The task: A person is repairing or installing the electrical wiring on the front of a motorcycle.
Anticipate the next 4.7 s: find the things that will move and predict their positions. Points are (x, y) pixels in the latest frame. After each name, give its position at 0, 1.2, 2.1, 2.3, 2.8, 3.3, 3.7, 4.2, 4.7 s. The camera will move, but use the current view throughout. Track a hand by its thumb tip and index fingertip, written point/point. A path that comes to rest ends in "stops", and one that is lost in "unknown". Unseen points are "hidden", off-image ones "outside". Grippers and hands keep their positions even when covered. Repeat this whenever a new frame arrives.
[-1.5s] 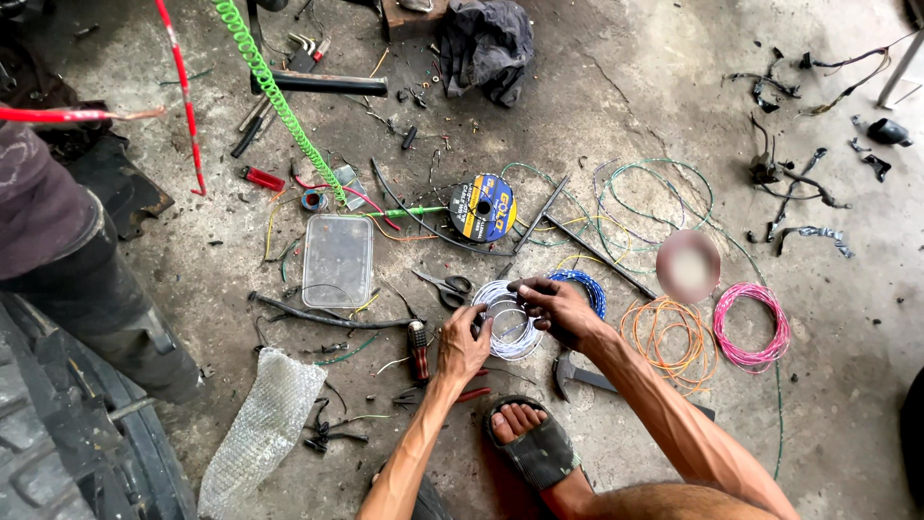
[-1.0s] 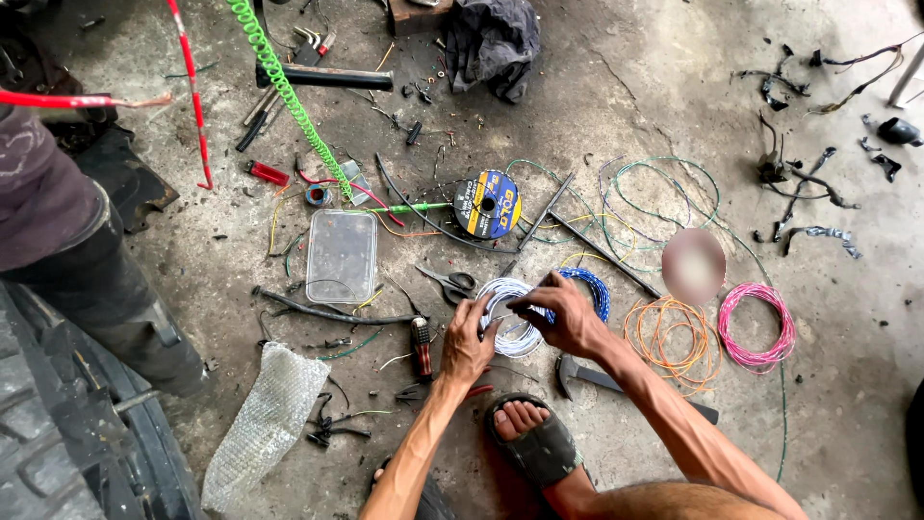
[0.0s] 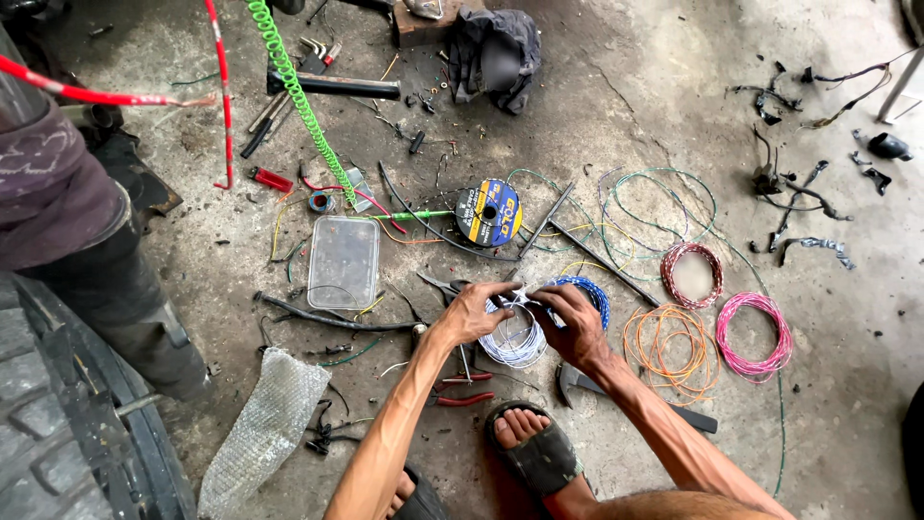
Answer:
left hand: (514, 313)/(520, 281) (496, 318)/(509, 302) (508, 358)/(486, 296) (495, 336)/(481, 310) (497, 322)/(481, 314) (490, 339)/(491, 321) (487, 332)/(482, 299) (493, 322)/(494, 292) (489, 319)/(485, 299)
right hand: (531, 303)/(527, 298) (534, 314)/(531, 304) (527, 309)/(531, 302) (531, 313)/(533, 307) (525, 326)/(522, 316) (517, 324)/(511, 313) (511, 325)/(503, 313) (507, 310)/(507, 303) (530, 301)/(530, 287)

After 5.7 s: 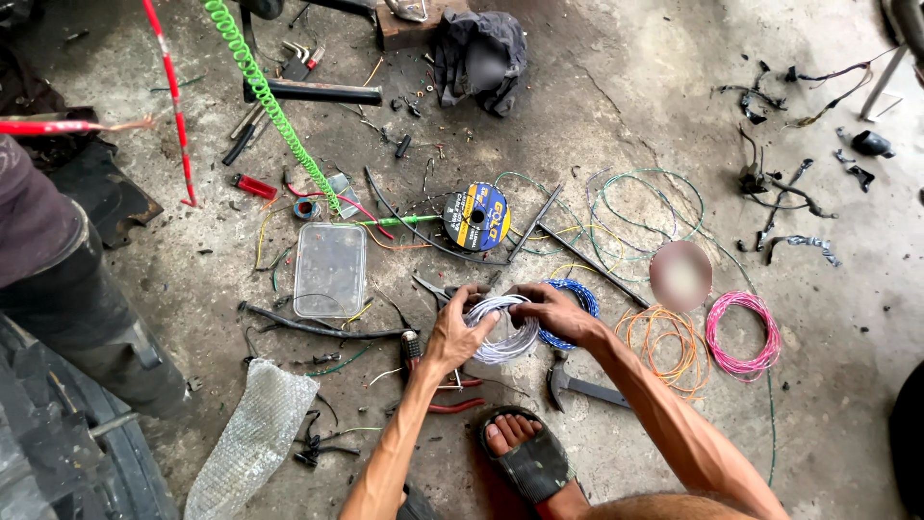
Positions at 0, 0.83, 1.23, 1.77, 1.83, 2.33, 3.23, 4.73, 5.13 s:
white wire coil: (501, 328) (684, 372) (773, 430) (756, 428) stops
orange wire coil: (663, 348) (663, 348) (663, 348) (660, 343) (660, 346) (685, 311) (821, 313) stops
blue wire coil: (569, 309) (569, 309) (569, 309) (569, 309) (569, 309) (569, 309) (576, 312) (604, 292) (605, 315)
left hand: (494, 317)/(488, 293) (542, 346)/(541, 315) (536, 364)/(532, 336) (533, 368)/(526, 340) (531, 369)/(527, 344) (533, 331)/(527, 310) (536, 327)/(539, 307) (561, 267)/(565, 261) (616, 382)/(632, 377)
right hand: (515, 312)/(504, 307) (745, 370)/(729, 370) (841, 467)/(834, 479) (623, 343)/(641, 339) (630, 345)/(634, 344) (710, 330)/(703, 331) (548, 345)/(569, 328) (629, 290)/(611, 292) (633, 288)/(609, 289)

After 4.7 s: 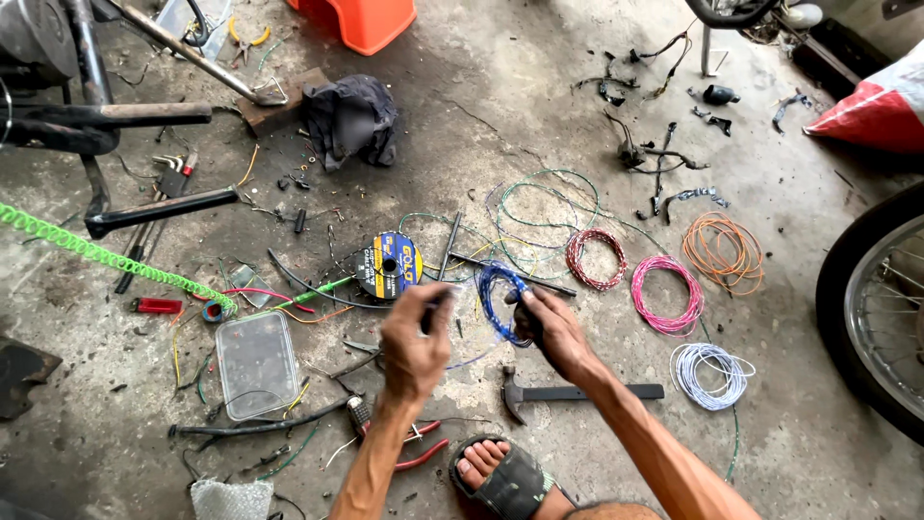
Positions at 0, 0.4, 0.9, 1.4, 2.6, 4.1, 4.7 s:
blue wire coil: (505, 303) (497, 328) (681, 300) outside (778, 426) stops
black-handled hammer: (577, 393) (577, 393) (577, 393) (577, 393) (472, 328) (495, 340) (495, 340)
long loose green wire: (547, 212) (547, 212) (547, 212) (547, 212) (547, 212) (547, 212) (527, 215)
thin purple-grey wire loop: (523, 222) (523, 222) (523, 222) (523, 222) (523, 222) (507, 85) (518, 97)
left hand: (445, 297)/(450, 289) (517, 390)/(532, 380) (514, 387)/(515, 359) (525, 395)/(532, 374) (400, 408)/(399, 397) (519, 351)/(507, 363) (468, 325)/(460, 312)
right hand: (526, 295)/(512, 301) (520, 294)/(502, 301) (724, 290)/(688, 300) (886, 408)/(905, 416) (473, 327)/(472, 310) (550, 116)/(553, 114) (567, 188)/(562, 192)

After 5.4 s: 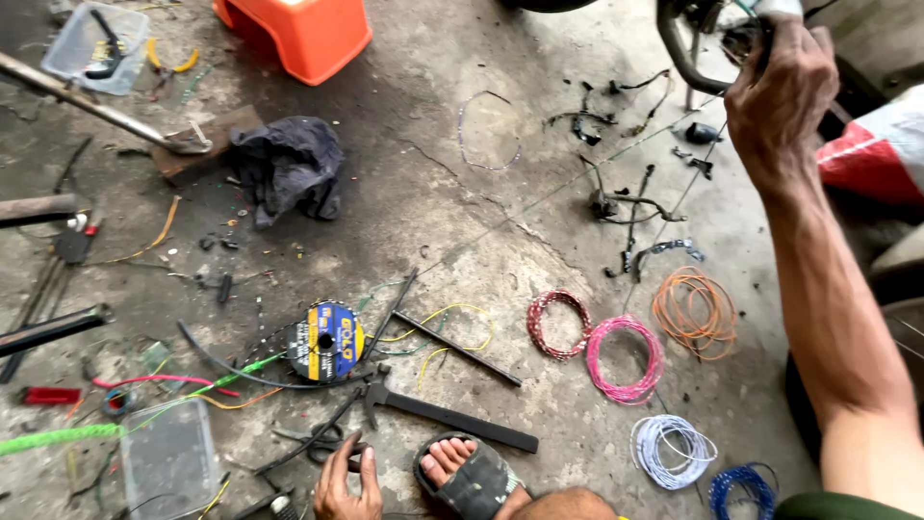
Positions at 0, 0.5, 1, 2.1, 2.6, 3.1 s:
blue and yellow cable spool: (325, 342) (325, 342) (325, 342) (321, 359) (458, 247) (567, 243)
long loose green wire: (606, 162) (731, 133) hidden (412, 225) stops
left hand: (368, 449)/(360, 433) (370, 409)/(361, 388) (363, 427)/(355, 410) (326, 465)/(319, 450) (314, 449)/(305, 433) (318, 465)/(311, 448)
right hand: (762, 30)/(759, 24) (438, 473)/(427, 458) (442, 473)/(428, 456) (332, 354)/(333, 324) (478, 257)/(487, 232) (575, 246)/(595, 242)

